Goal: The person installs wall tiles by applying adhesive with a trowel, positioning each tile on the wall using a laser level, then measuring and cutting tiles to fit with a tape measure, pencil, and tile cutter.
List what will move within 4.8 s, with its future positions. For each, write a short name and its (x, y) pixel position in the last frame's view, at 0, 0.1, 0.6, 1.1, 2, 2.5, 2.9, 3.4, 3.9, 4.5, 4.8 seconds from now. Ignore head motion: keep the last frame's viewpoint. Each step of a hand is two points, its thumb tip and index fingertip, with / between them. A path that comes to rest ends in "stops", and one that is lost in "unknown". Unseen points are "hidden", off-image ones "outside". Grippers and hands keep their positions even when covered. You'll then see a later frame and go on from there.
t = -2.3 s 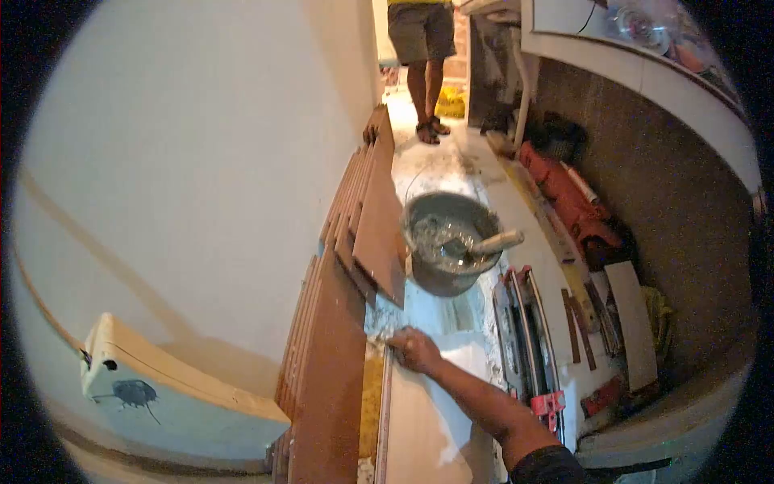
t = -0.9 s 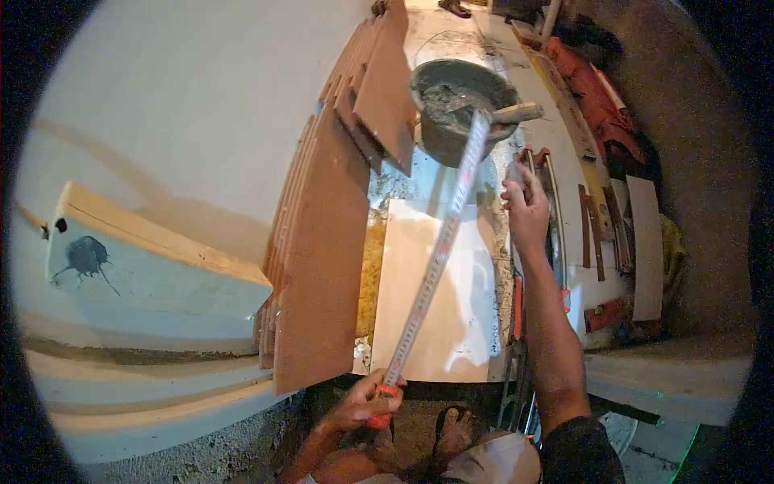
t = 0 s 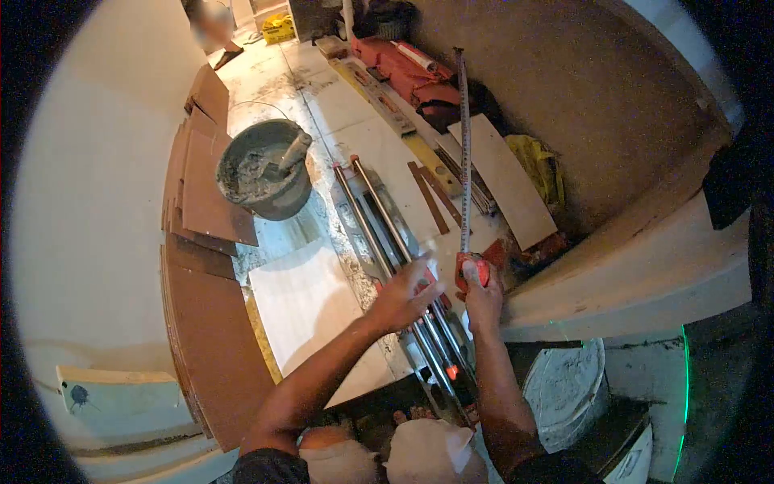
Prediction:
red tape measure: (472, 271) (474, 281) (463, 286) stops
large white ceramic tile: (312, 317) (312, 317) (319, 325) (318, 327) (303, 326) (324, 310) (342, 303) (349, 293) (349, 287) stops
left hand: (439, 287)/(429, 261) (391, 295)/(379, 268) (287, 339)/(265, 339) (277, 325)/(269, 333) (250, 293)/(249, 317) (283, 264)/(282, 284) (310, 251)/(306, 270) (325, 242)/(317, 262) (331, 236)/(311, 248) (354, 222)/(342, 229) (352, 221)/(343, 230)
right hand: (467, 265)/(470, 263) (470, 270)/(479, 269) (456, 277)/(487, 273) (418, 342)/(443, 296) (427, 363)/(460, 323) (365, 353)/(364, 347) (360, 342)/(357, 351) (351, 343)/(348, 351) (352, 329)/(346, 339) (378, 310)/(370, 318) (379, 310)/(370, 319)

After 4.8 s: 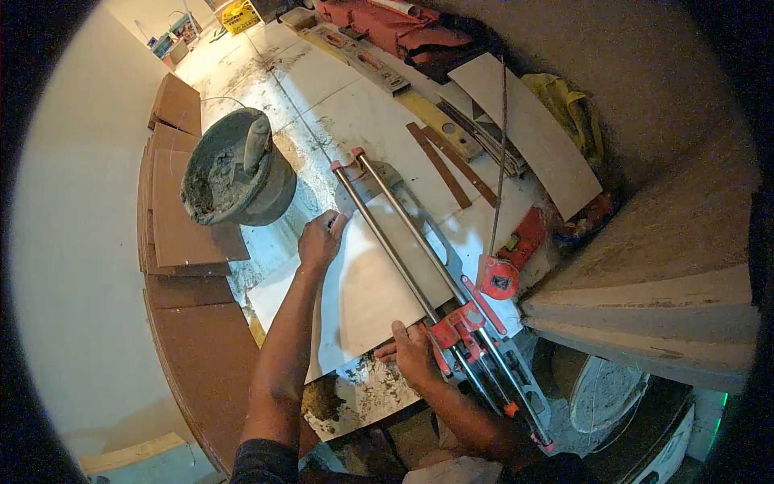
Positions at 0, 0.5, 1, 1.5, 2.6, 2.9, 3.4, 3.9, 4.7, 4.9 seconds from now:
large white ceramic tile: (357, 288) (353, 288) (351, 287) (356, 293) (347, 296) (350, 293) (346, 297) stops
tile cutter's red sliding carriage with lever handle: (457, 325) (457, 325) (457, 325) (457, 325) (457, 325) (456, 327) (457, 323) (446, 332) (429, 294) (431, 293)
left hand: (347, 214)/(339, 224) (346, 212)/(335, 230) (351, 214)/(342, 232) (370, 264)/(357, 241) (397, 334)/(391, 311) stops
right hand: (396, 321)/(388, 329) (397, 320)/(388, 329) (397, 321)/(390, 331) (396, 320)/(391, 329) (533, 441)/(546, 432) (507, 411)/(520, 396) (507, 425)/(513, 383) (517, 439)/(527, 406) (489, 404)/(503, 377) (481, 410)/(515, 386)

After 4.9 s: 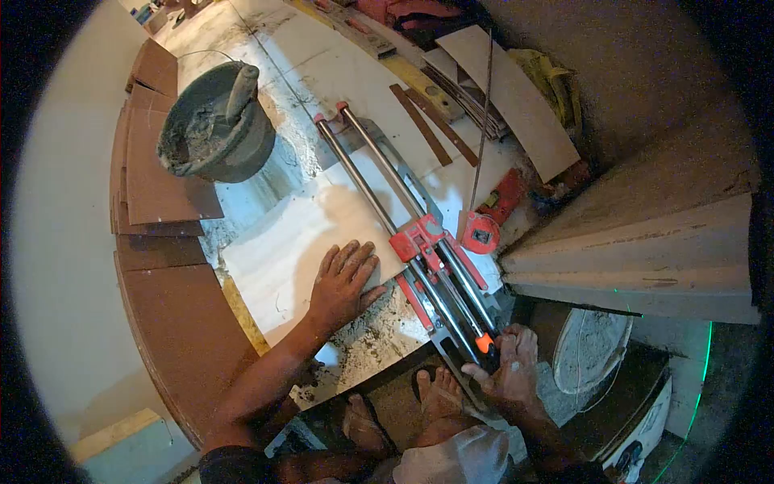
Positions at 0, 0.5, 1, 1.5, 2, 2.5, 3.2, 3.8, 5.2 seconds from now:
tile cutter's red sliding carriage with lever handle: (417, 238) (419, 239) (418, 238) (418, 239) (418, 239) (454, 292) stops
left hand: (381, 289)/(376, 258) (377, 288)/(392, 261) (380, 289)/(393, 261) (379, 289)/(390, 261) (381, 288)/(392, 260) (381, 288)/(393, 260) (374, 291)/(385, 259) stops
right hand: (469, 364)/(502, 339) (474, 376)/(496, 344) (475, 376)/(497, 342) (477, 375)/(498, 342) (483, 371)/(501, 344) (502, 405)/(522, 383) (499, 407)/(520, 381) stops

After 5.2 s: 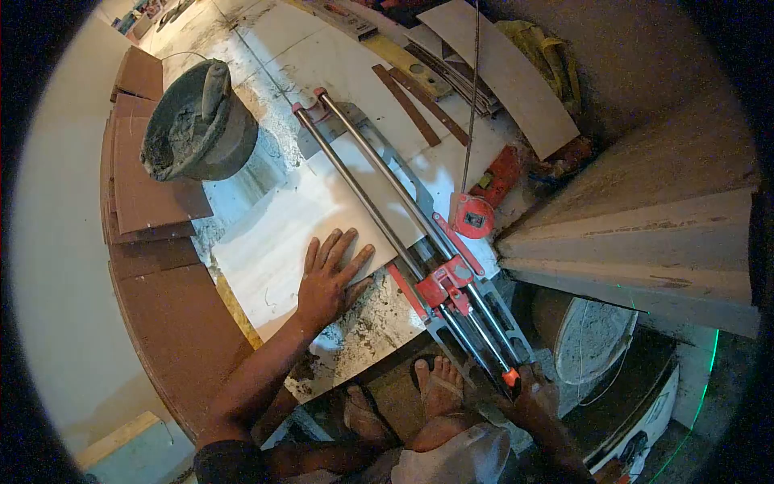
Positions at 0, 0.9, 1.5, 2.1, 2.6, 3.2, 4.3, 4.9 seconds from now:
large white ceramic tile: (314, 234) (309, 236) (308, 235) (307, 233) (306, 232) (298, 248) (308, 237) (304, 237)
tile cutter's red sliding carriage with lever handle: (444, 282) (447, 280) (437, 271) (406, 229) stops
right hand: (493, 400)/(521, 373) (492, 399)/(520, 370) (503, 380)/(509, 367) (485, 350)/(482, 321) stops

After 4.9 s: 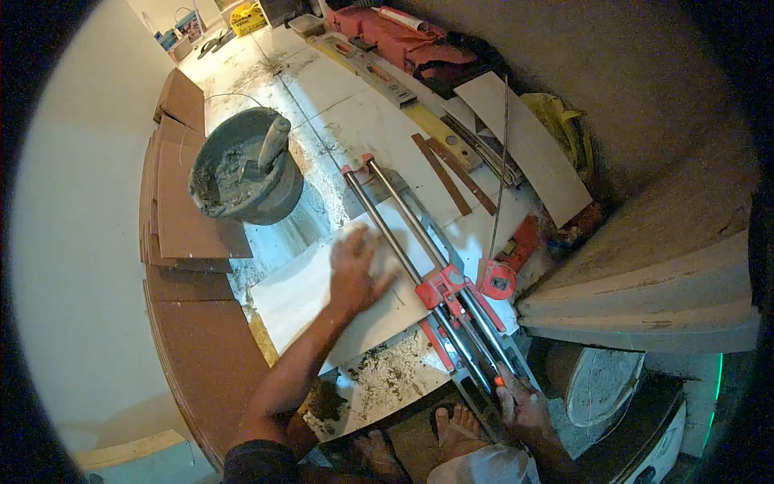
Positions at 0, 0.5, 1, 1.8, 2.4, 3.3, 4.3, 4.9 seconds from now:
large white ceramic tile: (348, 290) (339, 290) (345, 295) (349, 296) (351, 293) (328, 302) (327, 302) (337, 296)
left hand: (394, 271)/(377, 236) (418, 313)/(389, 253) (311, 249)/(294, 257) (296, 255)/(280, 271) (330, 276)/(306, 250) (420, 324)/(403, 288) stops

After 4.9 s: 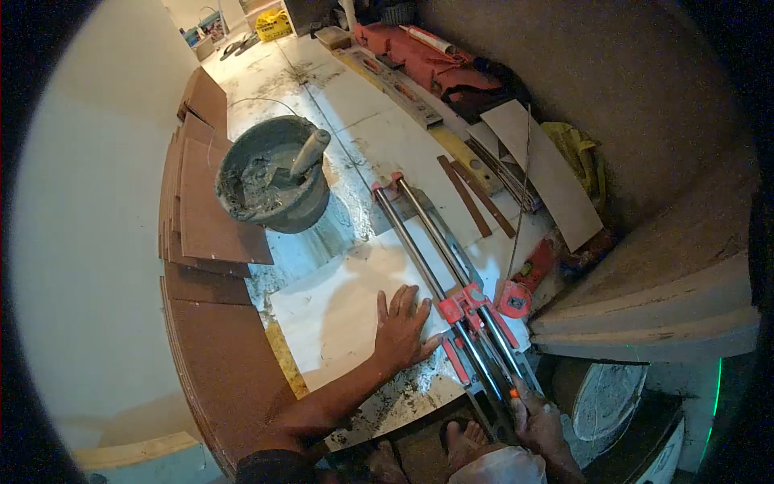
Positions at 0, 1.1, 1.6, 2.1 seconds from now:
tile cutter's red sliding carriage with lever handle: (461, 304) (390, 196) stops
right hand: (519, 403)/(517, 379) (448, 275)/(454, 255) (435, 288)/(461, 252) (444, 287)/(453, 260)

